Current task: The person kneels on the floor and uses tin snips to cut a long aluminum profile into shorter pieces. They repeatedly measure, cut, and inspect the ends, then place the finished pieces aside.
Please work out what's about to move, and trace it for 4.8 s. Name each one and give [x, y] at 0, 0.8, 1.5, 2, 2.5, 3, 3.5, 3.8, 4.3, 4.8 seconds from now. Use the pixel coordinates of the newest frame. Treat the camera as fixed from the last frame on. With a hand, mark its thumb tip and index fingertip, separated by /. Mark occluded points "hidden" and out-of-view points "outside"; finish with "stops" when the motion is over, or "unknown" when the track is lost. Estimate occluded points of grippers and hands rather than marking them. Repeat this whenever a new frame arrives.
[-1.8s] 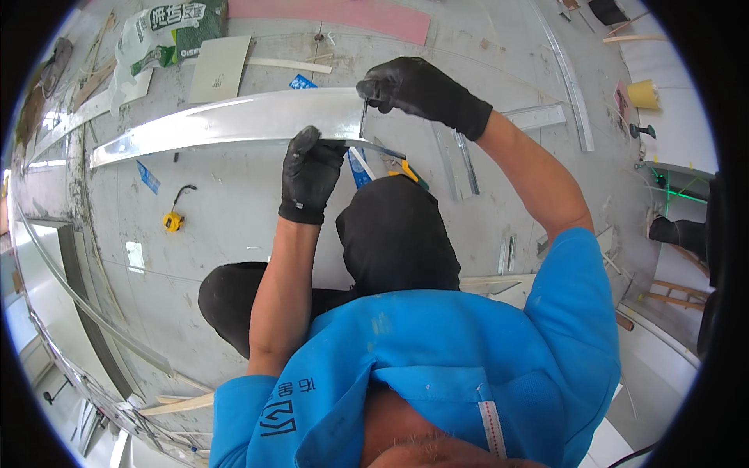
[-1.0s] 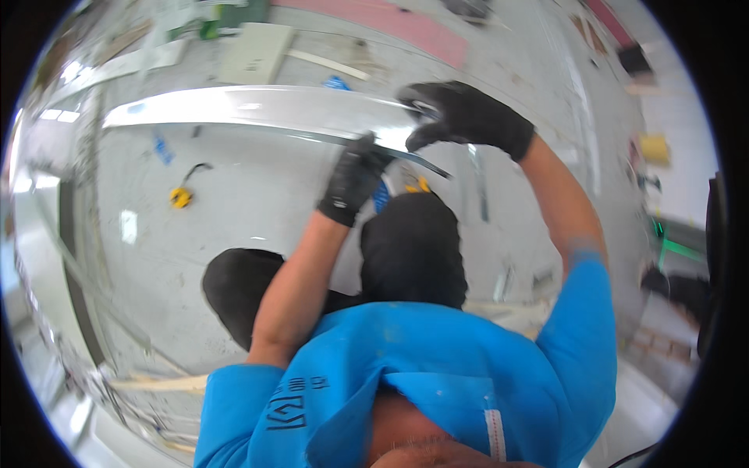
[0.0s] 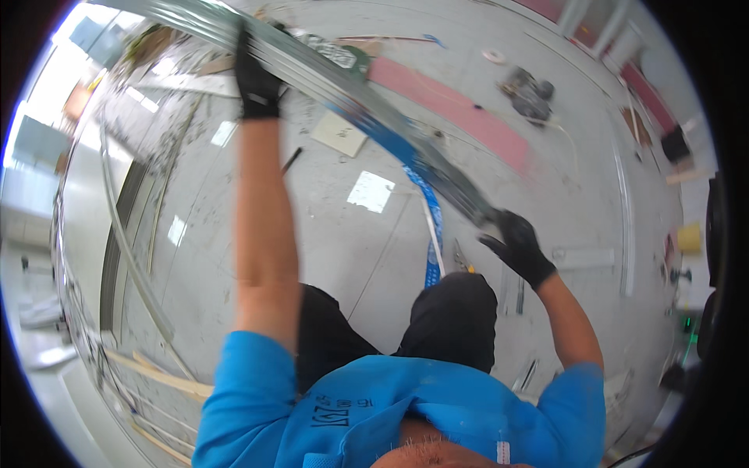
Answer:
long aluminum channel profile: [328, 88] [422, 47] [425, 171] [434, 190] [410, 196] [398, 192] [395, 189] [396, 190] [383, 168] [393, 177]
left hand: [251, 46]/[268, 43] [289, 144]/[281, 101] [266, 177]/[266, 141] [401, 217]/[426, 138] [411, 221]/[448, 172] [407, 221]/[438, 165] [394, 218]/[428, 160] [395, 218]/[431, 161] [410, 192]/[429, 139] [465, 203]/[448, 169]
right hand: [488, 237]/[495, 215] [647, 200]/[610, 167] [566, 195]/[555, 187] [527, 220]/[520, 204] [514, 240]/[503, 209] [511, 222]/[494, 204] [508, 221]/[489, 206] [512, 215]/[486, 205] [495, 197]/[496, 179] [503, 250]/[502, 186]

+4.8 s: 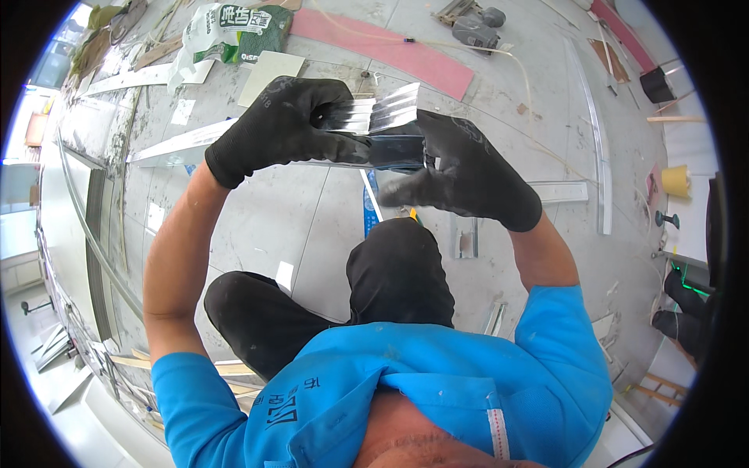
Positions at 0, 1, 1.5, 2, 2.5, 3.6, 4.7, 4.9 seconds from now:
long aluminum channel profile: [252, 143] [269, 157] [273, 170] [274, 171] [274, 157] [270, 149] [260, 99] [248, 114]
left hand: [349, 149]/[325, 117] [352, 161]/[322, 127] [350, 169]/[326, 130] [352, 174]/[328, 134] [344, 151]/[314, 109] [336, 150]/[326, 92] [325, 117]/[355, 12] [328, 146]/[362, 37]
right hand: [387, 199]/[385, 124] [412, 149]/[402, 130] [414, 152]/[400, 142] [411, 155]/[392, 142] [405, 141]/[389, 113] [363, 130]/[344, 121] [411, 94]/[372, 79] [386, 115]/[375, 107]

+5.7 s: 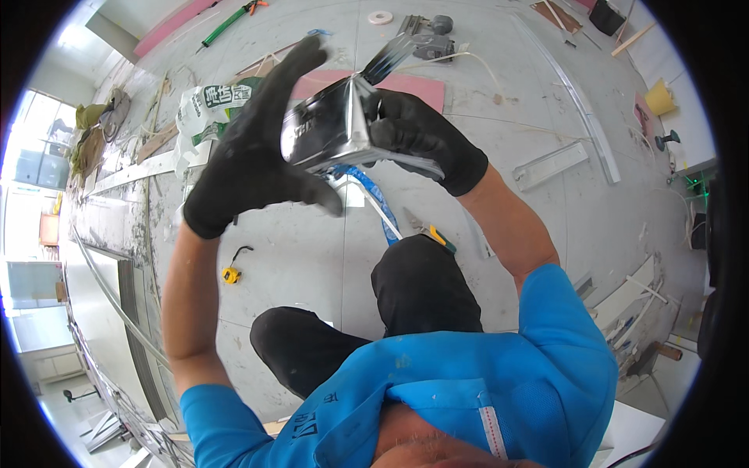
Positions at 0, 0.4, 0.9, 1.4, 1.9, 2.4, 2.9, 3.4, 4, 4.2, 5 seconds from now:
long aluminum channel profile: [263, 158] [229, 182] [229, 184] [254, 180] [259, 192] [275, 189] [265, 209] [272, 220] stops
tin snips with yellow and green handles: [432, 234] [432, 234] [432, 234] [432, 234] [432, 234] [432, 234] [432, 234] [430, 230] [399, 189] [403, 208] [407, 214]
left hand: [332, 201]/[317, 55] [377, 172]/[362, 66] [378, 181]/[365, 72] [346, 220]/[342, 90] [350, 193]/[342, 135] [367, 176]/[362, 141] [341, 202]/[342, 187] [393, 225]/[387, 228] [393, 210]/[401, 206] [388, 218]/[395, 213] [375, 237]/[378, 231]
right hand: [365, 129]/[351, 128] [353, 150]/[340, 137] [353, 145]/[345, 139] [371, 148]/[358, 143] [381, 174]/[386, 154] [391, 159]/[407, 151] [412, 222]/[423, 199] [434, 251]/[445, 231] [407, 218]/[402, 214] [410, 234]/[406, 224] [428, 228]/[419, 210]

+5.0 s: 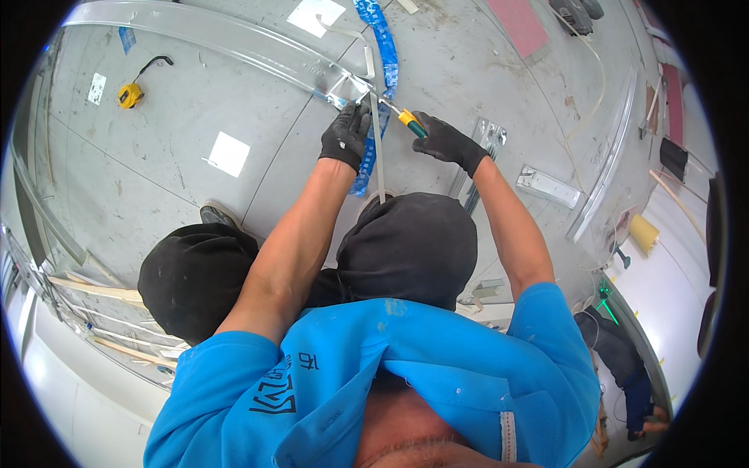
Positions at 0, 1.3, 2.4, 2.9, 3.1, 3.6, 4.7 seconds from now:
long aluminum channel profile: [222, 35] [216, 36] [216, 36] [216, 36] [216, 36] [216, 36] [221, 52]
tin snips with yellow and green handles: [405, 117] [397, 112] [393, 110] [386, 112] [384, 108] [382, 112] [371, 103]
left hand: [343, 108]/[350, 101] [408, 115]/[404, 121] [387, 97]/[375, 108] [377, 96]/[382, 102] [375, 90]/[380, 98] [376, 92]/[381, 97] [328, 107]/[332, 102]
right hand: [413, 144]/[414, 114] [405, 142]/[406, 111] [403, 132]/[413, 120] [401, 133]/[409, 119] [394, 126]/[404, 113] [383, 135]/[381, 110] [379, 121]/[385, 120]

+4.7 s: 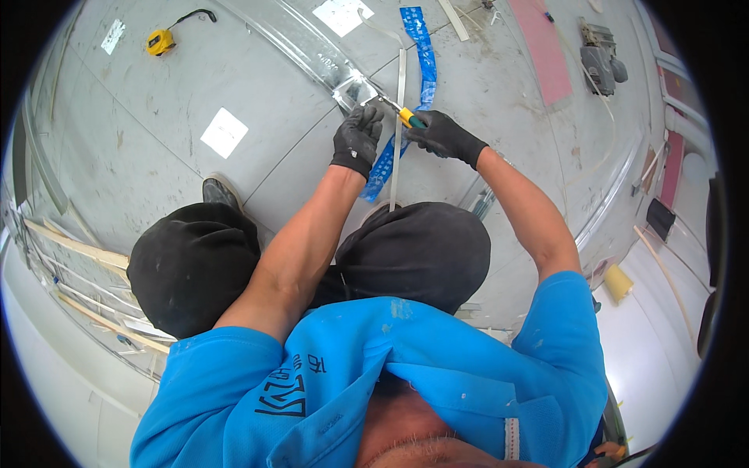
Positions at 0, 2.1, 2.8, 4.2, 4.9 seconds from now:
long aluminum channel profile: [275, 23] [279, 20] [281, 24] [257, 18] outside
tin snips with yellow and green handles: [404, 115] [402, 117] [399, 117] [478, 197] [478, 197]
left hand: [355, 107]/[359, 104] [358, 107]/[378, 109] [361, 112]/[377, 112] [326, 115]/[342, 113] [395, 147]/[370, 100]
right hand: [405, 134]/[409, 133] [401, 132]/[403, 110] [392, 126]/[401, 115] [406, 114]/[413, 88] [411, 53]/[396, 31]

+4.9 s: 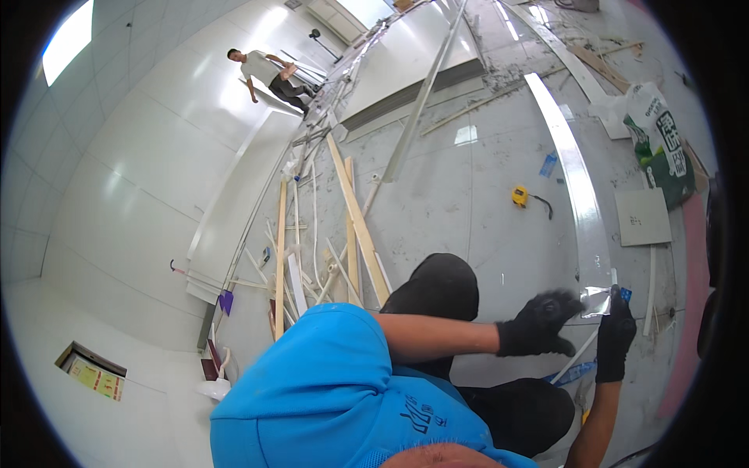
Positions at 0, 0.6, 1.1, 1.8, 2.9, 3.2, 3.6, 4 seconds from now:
long aluminum channel profile: [579, 187] [558, 174] [590, 169] [597, 212] [579, 217] [575, 227] [559, 237] [558, 237]
tin snips with yellow and green handles: [584, 418] [584, 418] [584, 418] [584, 418] [584, 418] [577, 410] [590, 406] [590, 382]
left hand: [572, 341]/[582, 308] [567, 290]/[581, 272] [589, 287]/[641, 234] [620, 203]/[640, 187] [590, 282]/[601, 282] [589, 307]/[598, 305] [547, 317]/[566, 316] [550, 322]/[575, 316]
right hand: [611, 310]/[612, 289] [598, 288]/[594, 273] [644, 292]/[651, 275] [637, 306]/[648, 317] [570, 393]/[607, 387] [550, 411]/[588, 403] [555, 418]/[581, 416] [543, 403]/[544, 393]

